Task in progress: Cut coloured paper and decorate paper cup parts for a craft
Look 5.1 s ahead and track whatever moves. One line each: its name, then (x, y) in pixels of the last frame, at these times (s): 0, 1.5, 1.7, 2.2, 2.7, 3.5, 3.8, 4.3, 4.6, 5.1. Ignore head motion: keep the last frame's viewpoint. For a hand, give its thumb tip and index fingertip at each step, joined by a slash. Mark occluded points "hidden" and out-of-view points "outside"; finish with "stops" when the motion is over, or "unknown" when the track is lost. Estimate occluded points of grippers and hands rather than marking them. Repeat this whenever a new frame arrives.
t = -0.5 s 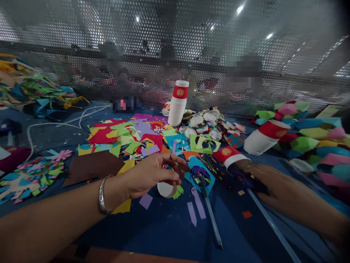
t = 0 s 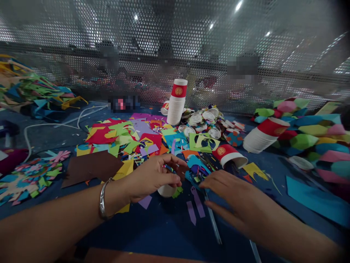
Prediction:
purple paper strip with a drawn face: (198, 202) (193, 173) (193, 173) (194, 174) (201, 174) (199, 167) (197, 162) (192, 165) (184, 160) (184, 164)
left hand: (183, 182)/(187, 168) (194, 179)/(188, 168) (194, 177)/(188, 169) (194, 178)/(187, 171) (196, 179)/(188, 170) (194, 175)/(187, 168) (192, 169)/(187, 164) (191, 181)/(192, 165) (196, 180)/(192, 165) (200, 183)/(197, 163)
right hand: (211, 199)/(201, 191) (201, 167)/(206, 170) (201, 168)/(206, 171) (201, 170)/(205, 172) (193, 178)/(195, 181) (195, 177)/(196, 181) (194, 175)/(195, 179) (192, 179)/(193, 179) (195, 174)/(195, 174) (195, 172)/(198, 180)

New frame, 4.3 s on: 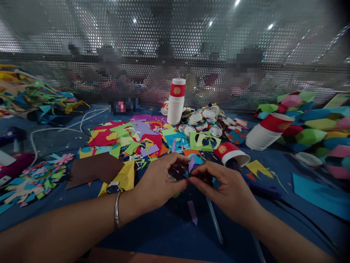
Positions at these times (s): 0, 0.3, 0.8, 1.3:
purple paper strip with a drawn face: (191, 164) (183, 160) (182, 163) (169, 156)
left hand: (190, 180)/(192, 165) (195, 179)/(191, 164) (199, 182)/(196, 162) (183, 164)/(178, 159)
right hand: (191, 178)/(193, 178) (195, 173)/(195, 173) (194, 171)/(198, 179) (209, 174)/(210, 179)

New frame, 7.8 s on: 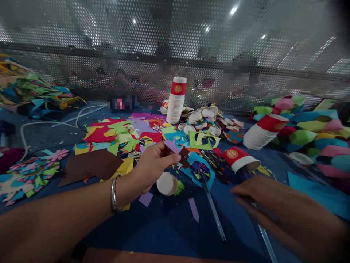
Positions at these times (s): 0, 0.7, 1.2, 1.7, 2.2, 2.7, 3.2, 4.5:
right hand: (241, 201)/(233, 196) (197, 211)/(192, 206) (198, 211)/(191, 200) (197, 209)/(192, 206) (199, 209)/(192, 201) (199, 210)/(191, 200) (202, 211)/(191, 204) (203, 209)/(194, 210)

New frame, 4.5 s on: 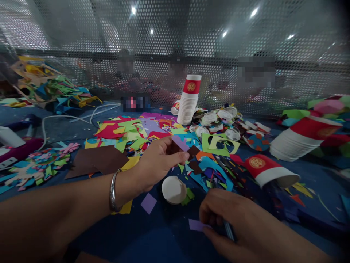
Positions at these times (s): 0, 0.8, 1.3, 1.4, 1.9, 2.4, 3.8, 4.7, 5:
small brown paper cutout: (192, 159) (202, 163) (204, 169) (205, 169) (205, 169) (208, 175) (209, 189) (198, 165) (202, 164)
purple paper strip with a drawn face: (180, 143) (188, 152) (190, 155) (191, 155) (191, 156) (194, 160) (187, 185) (183, 159) (189, 154)
plain pointed purple paper strip: (199, 226) (205, 174) (206, 176) (207, 176) (206, 176) (206, 180) (216, 179) (208, 176) (215, 171)
left hand: (191, 154)/(185, 152) (202, 164)/(198, 162) (204, 170)/(200, 166) (205, 171)/(201, 167) (205, 176)/(201, 168) (207, 181)/(202, 174) (198, 188)/(209, 187) (210, 176)/(200, 168) (192, 210)/(192, 169)
right hand: (217, 228)/(205, 227) (208, 177)/(212, 182) (210, 179)/(215, 184) (211, 179)/(216, 184) (208, 177)/(212, 183) (206, 181)/(204, 184) (221, 186)/(219, 182) (213, 181)/(211, 175) (218, 176)/(219, 168)

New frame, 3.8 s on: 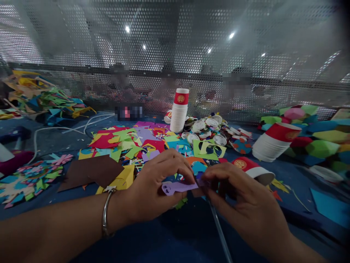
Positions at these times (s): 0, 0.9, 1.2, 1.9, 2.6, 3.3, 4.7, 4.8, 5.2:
small brown paper cutout: (197, 189) (188, 169) (192, 168) (186, 178) (181, 190) stops
purple paper strip with a drawn face: (178, 188) (174, 164) (180, 160) (172, 175) (167, 190) (169, 194) (171, 192) stops
plain pointed purple paper strip: (202, 180) (197, 177) (203, 173) (196, 182) (191, 191) (190, 192) (190, 195) (190, 195) (191, 191)
white cut-off paper cup bottom: (168, 196) (168, 196) (168, 196) (171, 183) (178, 195) (178, 195) (180, 197) (180, 196) (178, 193)
left hand: (188, 189)/(196, 187) (197, 178)/(190, 171) (183, 209)/(183, 174) (168, 196)/(181, 158) (174, 218)/(188, 163) (176, 214)/(196, 169) (173, 209)/(204, 172) (174, 209)/(203, 172) (172, 206)/(198, 172)
right hand: (208, 186)/(206, 182) (201, 183)/(200, 177) (205, 178)/(206, 171) (199, 185)/(196, 180) (194, 194)/(190, 193) (195, 194)/(189, 187) (198, 192)/(195, 190) (199, 193)/(196, 190) (199, 182)/(200, 186)

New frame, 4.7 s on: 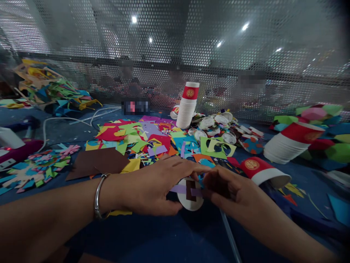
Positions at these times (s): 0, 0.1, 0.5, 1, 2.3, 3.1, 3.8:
small brown paper cutout: (190, 190) (191, 190) (190, 187) (196, 186) (185, 193) (187, 191) (186, 188)
purple paper strip with a drawn face: (178, 188) (178, 189) (177, 187) (183, 188) hidden (178, 187) (175, 178)
plain pointed purple paper strip: (198, 193) (198, 192) (200, 189) (205, 188) (194, 194) stops
left hand: (182, 206)/(217, 170) (183, 206)/(216, 170) (180, 203)/(210, 169) (178, 201)/(207, 182) (186, 194)/(193, 189) (185, 180)/(192, 171) (171, 181)/(188, 166)
right hand: (207, 190)/(204, 187) (208, 191)/(205, 188) (209, 180)/(209, 184) (209, 180)/(213, 188) (220, 170)/(222, 181) (213, 174)/(221, 189) (209, 179)/(217, 191)

